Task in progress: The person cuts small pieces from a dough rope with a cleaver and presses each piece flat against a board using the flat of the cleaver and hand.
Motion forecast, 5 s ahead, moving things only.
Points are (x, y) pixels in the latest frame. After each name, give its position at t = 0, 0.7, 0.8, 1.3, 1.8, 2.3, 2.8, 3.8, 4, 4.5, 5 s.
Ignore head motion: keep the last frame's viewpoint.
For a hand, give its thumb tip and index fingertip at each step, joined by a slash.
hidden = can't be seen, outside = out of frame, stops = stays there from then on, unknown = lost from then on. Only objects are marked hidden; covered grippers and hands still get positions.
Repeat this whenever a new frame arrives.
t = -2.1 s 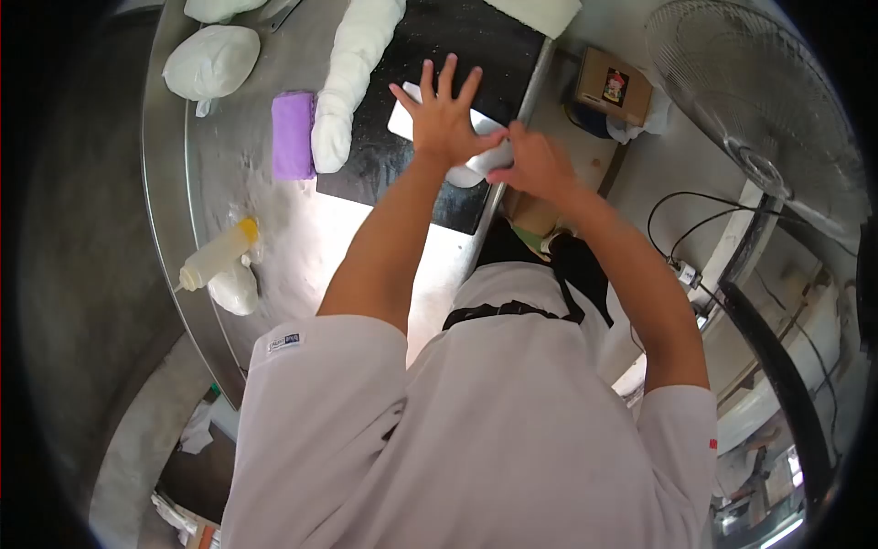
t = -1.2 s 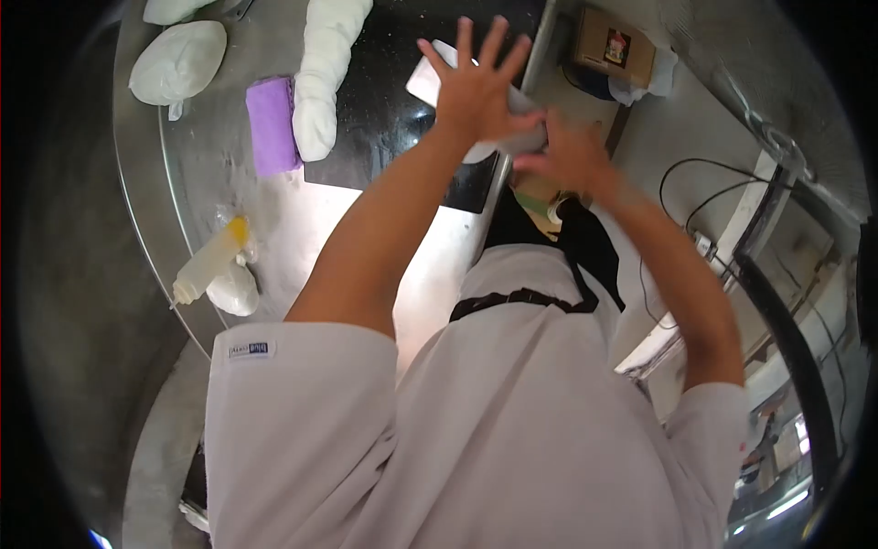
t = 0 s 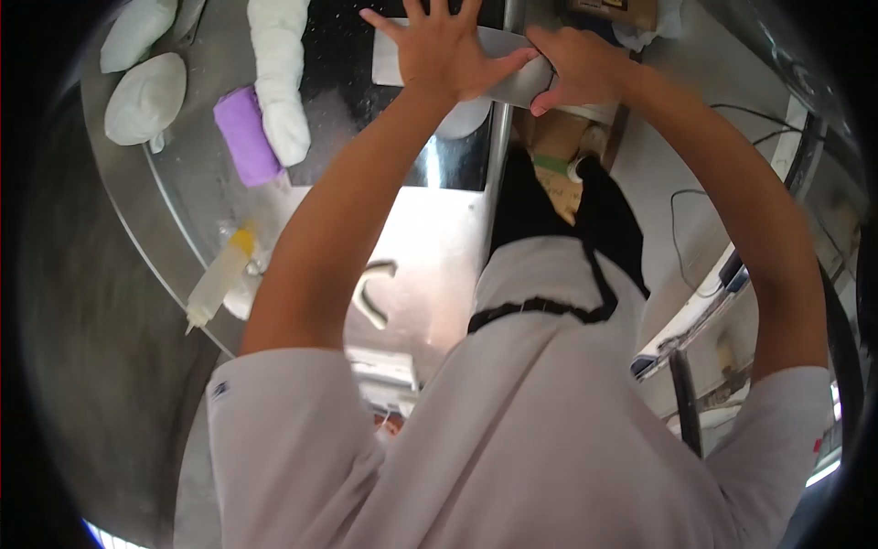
steel cleaver with green handle: (497, 69) (477, 88) (472, 54) (488, 56) (470, 185) (561, 204) (504, 107) (419, 174) (408, 265) (413, 269) (555, 115)
small white dough piece: (461, 110) (452, 115) (451, 104) (452, 116) (439, 108) (353, 18) (268, 135) hidden hidden hidden hidden
small white dough piece: hidden hidden hidden hidden hidden hidden hidden hidden hidden (394, 291) (401, 186)
left hand: (524, 48)/outside (495, 77)/outside (498, 54)/outside (443, 94)/(505, 63) (417, 80)/(415, 74) (329, 23)/(322, 12) (260, 142)/(253, 140) (394, 293)/(380, 293) (407, 302)/(395, 305) (399, 290)/(390, 295) (398, 185)/(392, 178)
right hand: (532, 106)/(530, 44) (509, 125)/(504, 57) (509, 100)/(518, 52) (498, 90)/(499, 47) (506, 217)/(513, 185) (564, 256)/(582, 223) (545, 141)/(538, 110) (462, 202)/(455, 174) (431, 273)/(425, 256) (441, 273)/(432, 262) (575, 155)/(580, 132)

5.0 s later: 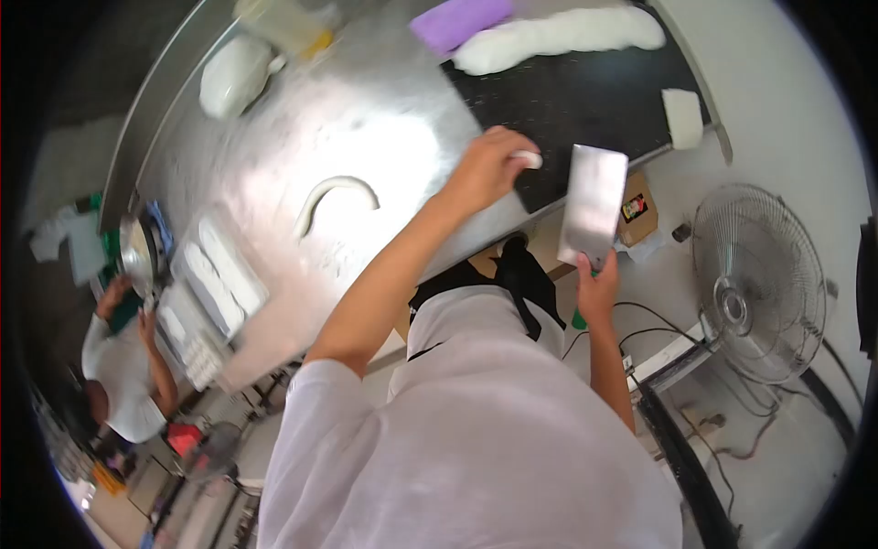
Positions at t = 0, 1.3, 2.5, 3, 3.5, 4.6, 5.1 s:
steel cleaver with green handle: (591, 222) (675, 147) (589, 158) (588, 159) (596, 174) (618, 143) (587, 155)
left hand: (525, 157)/(533, 150) (625, 164)/(609, 116) (602, 169)/(623, 119) (602, 177)/(633, 132) (611, 192)/(644, 154) (639, 146)/(653, 98) (604, 158)/(636, 124)
right hand: (581, 251)/(592, 242) (675, 150)/(669, 168) (584, 195)/(606, 182) (571, 193)/(597, 182) (578, 200)/(614, 184) (618, 182)/(628, 155) (583, 186)/(604, 168)

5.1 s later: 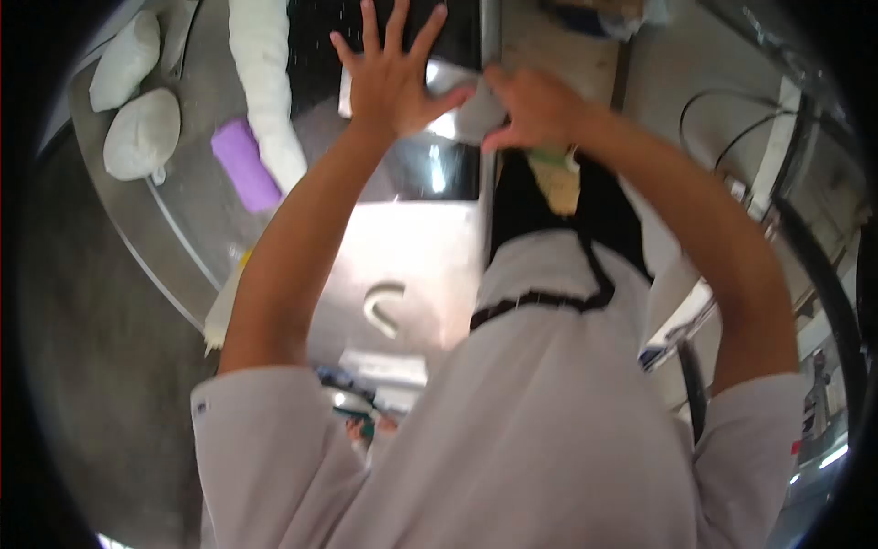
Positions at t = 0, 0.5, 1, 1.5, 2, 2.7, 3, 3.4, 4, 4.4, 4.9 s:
steel cleaver with green handle: (450, 104) (475, 159) (494, 206) (494, 88) (488, 60) (414, 306) (414, 299) (461, 204) outside outside outside
small white dough piece: (442, 91) (445, 77) (445, 96) (265, 93) hidden hidden hidden hidden hidden hidden hidden
small white dough piece: hidden hidden hidden hidden hidden hidden (404, 323) (375, 286) (437, 122) (435, 124) (432, 127)

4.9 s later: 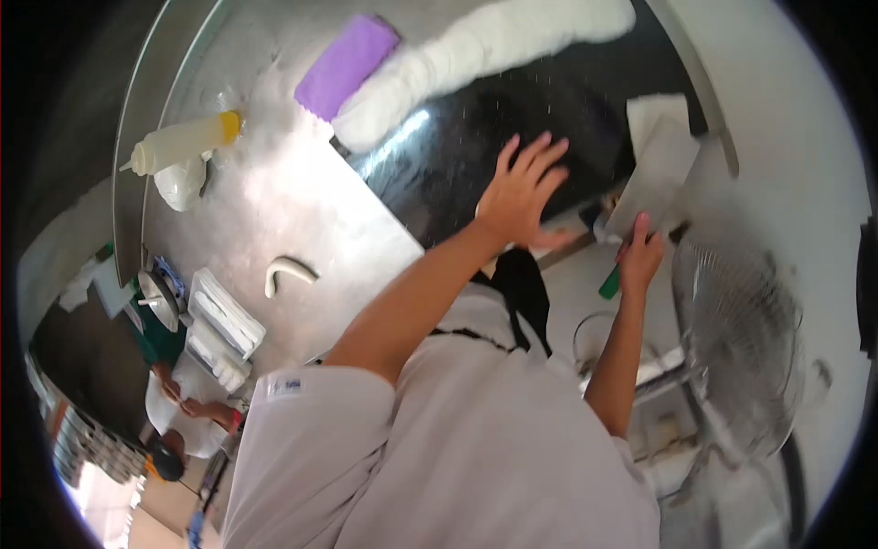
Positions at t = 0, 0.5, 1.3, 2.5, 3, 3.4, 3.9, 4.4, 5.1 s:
steel cleaver with green handle: (650, 192) (538, 297) (503, 231) (555, 193) (540, 203) (548, 211) (529, 207) (568, 214) (488, 257)
small white dough piece: (497, 228) (497, 232) hidden (511, 225) (507, 222) (511, 225) (504, 219) (510, 216) (539, 179)
left hand: (570, 227)/(562, 170) (554, 191)/(537, 131) (537, 224)/(576, 166) (579, 194)/(609, 128) (572, 206)/(605, 141) (577, 211)/(610, 149) (543, 204)/(602, 161) (494, 220)/(557, 216) (543, 177)/(553, 160)
right hand: (643, 208)/(631, 231) (529, 316)/(537, 318) (496, 258)/(537, 231) (556, 233)/(585, 196) (542, 238)/(573, 200) (543, 251)/(564, 208) (519, 231)/(554, 204) (546, 219)/(573, 197) (488, 297)/(505, 286)

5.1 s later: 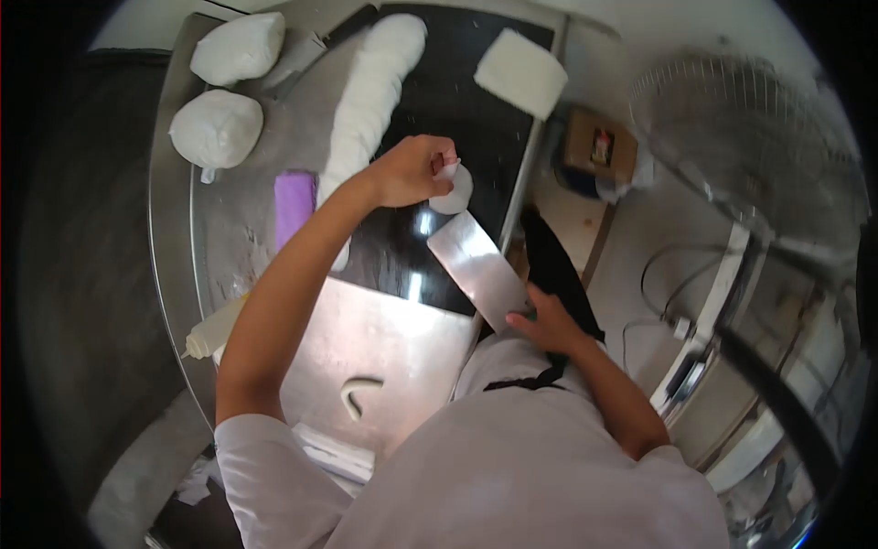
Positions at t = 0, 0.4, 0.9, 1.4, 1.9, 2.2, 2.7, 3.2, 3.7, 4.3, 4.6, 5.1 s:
steel cleaver with green handle: (488, 280) (495, 189) (486, 216) (396, 381) (387, 384) (424, 325) (601, 222) (587, 70) (556, 98) (557, 266) (485, 254) (479, 243)
small white dough piece: (451, 189) (457, 26) (452, 30) (452, 30) (452, 30) (452, 30) (452, 30) (452, 30) (452, 30) hidden hidden hidden
small white dough piece: hidden hidden hidden hidden (367, 419) (363, 411) (459, 253) hidden hidden (461, 258) hidden hidden
left hand: (448, 185)/(445, 167) (450, 37)/(431, 25) (368, 357)/(352, 363) (388, 408)/(378, 407) (375, 403)/(368, 407) (368, 394)/(363, 397) (451, 242)/(456, 206) (501, 198)/(446, 163) (503, 210)/(462, 178) (445, 183)/(406, 163) (499, 241)/(456, 193) (504, 226)/(472, 160)
right hand: (510, 311)/(522, 294) (528, 218)/(529, 201) (514, 245)/(511, 229) (413, 381)/(404, 367) (409, 383)/(400, 373) (453, 348)/(449, 319) (603, 260)/(610, 243) (577, 93)/(577, 102) (563, 118)/(577, 136) (552, 294)/(567, 280) (508, 292)/(516, 254) (498, 282)/(513, 230)

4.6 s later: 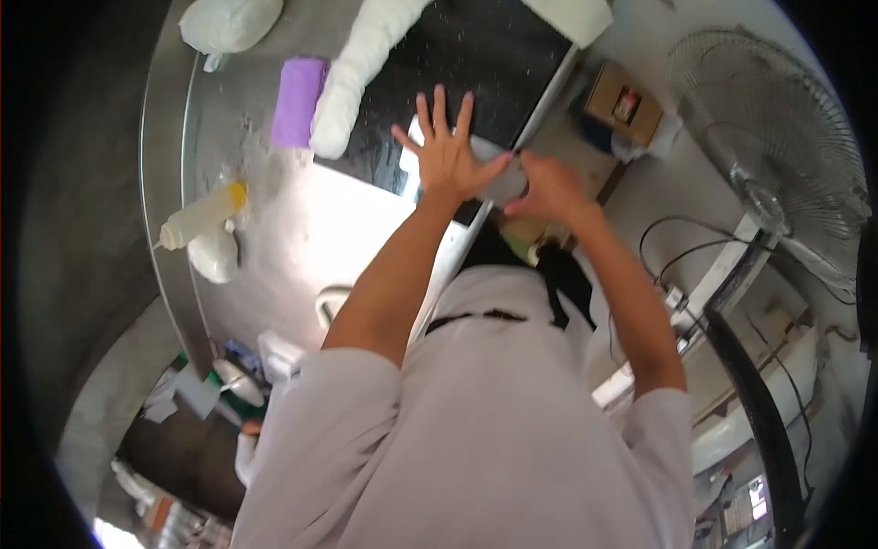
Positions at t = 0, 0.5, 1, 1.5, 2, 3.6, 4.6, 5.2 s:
steel cleaver with green handle: (487, 169) (483, 156) (480, 165) (502, 153) (512, 132) (528, 128) (487, 163) (519, 92)
small white dough piece: hidden hidden hidden hidden (476, 157) (477, 154) (472, 12) outside
left hand: (505, 159)/(468, 99) (512, 144)/(492, 70) (514, 153)/(516, 82) (529, 140)/(521, 67) (535, 122)/(521, 50) (469, 144)/(516, 125) (466, 25)/(465, 8) outside
right hand: (505, 213)/(520, 176) (496, 200)/(521, 151) (489, 209)/(516, 166) (521, 185)/(536, 137) (527, 171)/(539, 126) (518, 141)/(533, 112) (521, 193)/(526, 179) (556, 118)/(564, 109)

